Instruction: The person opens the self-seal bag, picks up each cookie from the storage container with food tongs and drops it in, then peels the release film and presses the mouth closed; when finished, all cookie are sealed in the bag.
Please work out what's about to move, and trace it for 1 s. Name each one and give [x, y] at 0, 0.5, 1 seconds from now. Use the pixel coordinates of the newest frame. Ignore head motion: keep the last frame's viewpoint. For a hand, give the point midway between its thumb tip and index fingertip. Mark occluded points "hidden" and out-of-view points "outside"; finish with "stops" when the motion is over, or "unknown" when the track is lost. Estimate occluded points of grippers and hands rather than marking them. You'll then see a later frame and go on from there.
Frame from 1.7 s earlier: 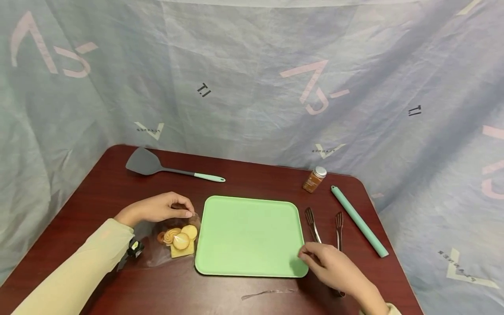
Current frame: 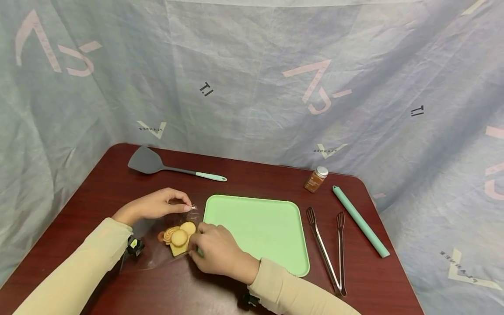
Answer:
clear self-seal bag of cookies: [175, 236] [187, 215] hidden
left hand: [192, 209] [184, 178] unknown
right hand: [194, 251] [207, 217] unknown

